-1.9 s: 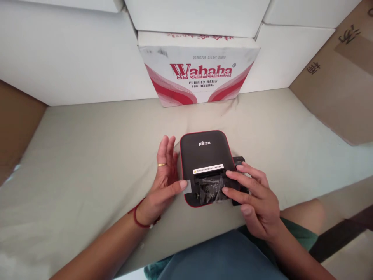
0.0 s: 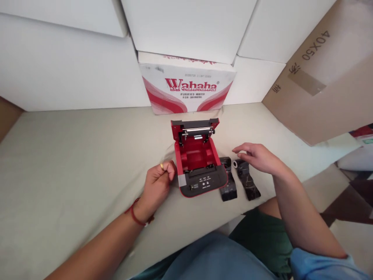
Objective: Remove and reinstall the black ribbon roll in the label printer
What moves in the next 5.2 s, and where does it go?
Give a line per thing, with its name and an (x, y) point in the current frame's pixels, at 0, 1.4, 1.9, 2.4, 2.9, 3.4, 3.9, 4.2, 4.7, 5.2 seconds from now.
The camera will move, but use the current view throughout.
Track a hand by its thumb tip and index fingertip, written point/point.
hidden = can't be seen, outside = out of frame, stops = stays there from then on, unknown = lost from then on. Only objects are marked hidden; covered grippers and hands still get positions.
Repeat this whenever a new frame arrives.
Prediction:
black ribbon roll with white core: (226, 168) (196, 156) (202, 181) (202, 181) (202, 181) (202, 181) (202, 181) (202, 181) (199, 158) (237, 143)
left hand: (174, 175)/(168, 181) (195, 197)/(207, 184) (194, 193)/(207, 185) (195, 193)/(208, 194) (193, 197)/(209, 192) (185, 180)/(170, 138) (185, 180)/(166, 142) (186, 179)/(177, 143) (185, 179)/(179, 144) (185, 178)/(180, 143)
right hand: (237, 155)/(230, 155) (202, 152)/(199, 150) (217, 138)/(215, 145) (223, 117)/(205, 125) (217, 162)/(204, 162) (218, 180)/(206, 178) (224, 198)/(210, 189) (219, 171)/(208, 170) (202, 158)/(197, 155) (236, 146)/(239, 140)

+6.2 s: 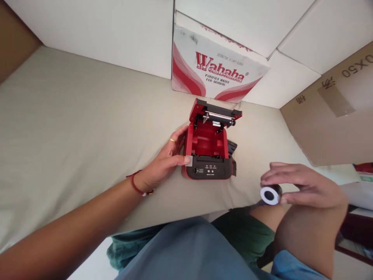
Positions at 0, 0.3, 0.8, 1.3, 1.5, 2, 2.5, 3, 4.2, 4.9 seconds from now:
black and red label printer with hinged lid: (210, 142) (210, 142) (210, 142) (210, 142) (210, 142) (210, 143) (210, 146) (210, 149) (211, 145) (211, 145)
black ribbon roll with white core: (272, 194) (214, 143) (210, 145) (206, 145) stops
left hand: (193, 158)/(195, 125) (192, 160)/(193, 126) (192, 160)/(193, 127) (193, 161)/(190, 128) (199, 179)/(216, 167) (201, 179)/(223, 177) (201, 178)/(216, 177) (187, 167)/(205, 149) (192, 163)/(184, 120) (193, 164)/(192, 125)
right hand: (271, 199)/(256, 186) (218, 146)/(209, 134) (209, 140)/(202, 133) (216, 189)/(203, 178) (216, 190)/(205, 179) (250, 119)/(240, 103) (240, 153)/(220, 147) (234, 156)/(217, 152) (223, 190)/(213, 176) (212, 143)/(208, 142)

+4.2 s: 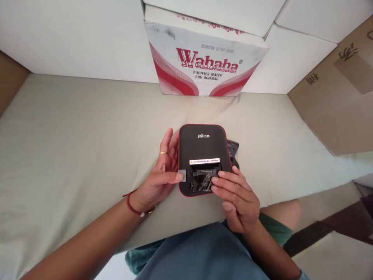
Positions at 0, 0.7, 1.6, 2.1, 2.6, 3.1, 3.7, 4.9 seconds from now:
black ribbon roll with white core: (203, 179) (204, 153) (255, 161) stops
black ribbon roll with white core: (233, 149) (233, 149) (233, 149) (257, 169) (202, 146) (193, 158) (205, 180) (205, 180)
left hand: (186, 175)/(174, 128) (187, 176)/(183, 132) (186, 173)/(183, 133) (186, 173)/(184, 132) (187, 171)/(185, 132) (187, 172)/(184, 132) (186, 179)/(178, 149) (198, 201)/(215, 195)
right hand: (223, 201)/(208, 188) (209, 147)/(205, 146) (249, 148)/(244, 143) (259, 170)/(252, 163) (210, 147)/(204, 138) (202, 162)/(192, 152) (211, 202)/(198, 183) (228, 166)/(213, 158)

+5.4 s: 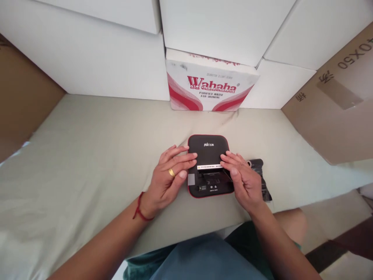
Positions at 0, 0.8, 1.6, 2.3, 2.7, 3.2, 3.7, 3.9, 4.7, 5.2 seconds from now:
black ribbon roll with white core: (211, 177) (211, 177) (211, 177) (208, 163) (208, 160) (208, 161) (210, 158) (213, 158) (213, 159) (258, 184)
left hand: (183, 168)/(198, 162) (193, 177)/(183, 134) (193, 177)/(191, 140) (193, 178)/(193, 142) (192, 180)/(194, 143) (194, 180)/(195, 143) (195, 179)/(196, 142) (195, 179)/(198, 143) (195, 177)/(198, 144) (191, 156)/(191, 143)
right hand: (229, 168)/(216, 163) (226, 208)/(215, 189) (220, 163)/(212, 169) (221, 158)/(214, 162) (220, 156)/(213, 157) (215, 158)/(212, 156) (217, 159)/(214, 152) (218, 161)/(212, 151) (214, 163)/(214, 156) (263, 179)/(252, 177)

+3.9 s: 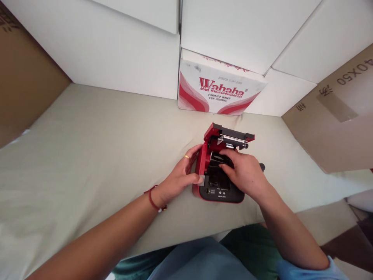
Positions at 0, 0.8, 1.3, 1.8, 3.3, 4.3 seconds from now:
black and red label printer with hinged lid: (221, 163) (221, 163) (221, 163) (215, 158) (214, 155) (214, 155)
black ribbon roll with white core: (262, 167) (262, 167) (262, 167) (262, 167) (223, 159) (216, 179)
black ribbon roll with white core: (219, 160) (221, 161) (264, 188) (246, 174) hidden (236, 157)
left hand: (203, 179)/(205, 145) (203, 178)/(205, 145) (200, 157)/(198, 144) (210, 132)/(203, 128) (171, 153)/(183, 156) (211, 196)/(223, 191)
right hand: (224, 163)/(217, 153) (221, 165)/(221, 158) (269, 183)/(256, 181) (253, 164)/(237, 164) (226, 160)/(218, 152) (251, 132)/(244, 129)

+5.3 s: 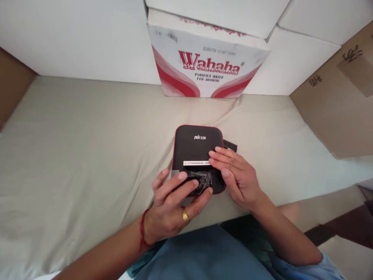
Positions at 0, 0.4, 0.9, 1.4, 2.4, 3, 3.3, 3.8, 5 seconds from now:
black ribbon roll with white core: (200, 180) (200, 180) (200, 180) (200, 180) (199, 157) (198, 155) (199, 153) (201, 154) (249, 160)
left hand: (194, 191)/(209, 196) (169, 191)/(191, 165) (176, 174)/(191, 167) (177, 175)/(173, 133) (176, 169)/(179, 137) (178, 168)/(181, 138) stops
right hand: (220, 172)/(203, 163) (220, 181)/(201, 167) (215, 195)/(201, 185) (221, 208)/(208, 197) (206, 149)/(203, 148) (218, 152)/(208, 153) (209, 149)/(205, 148) (211, 152)/(208, 146) (247, 146)/(241, 143)

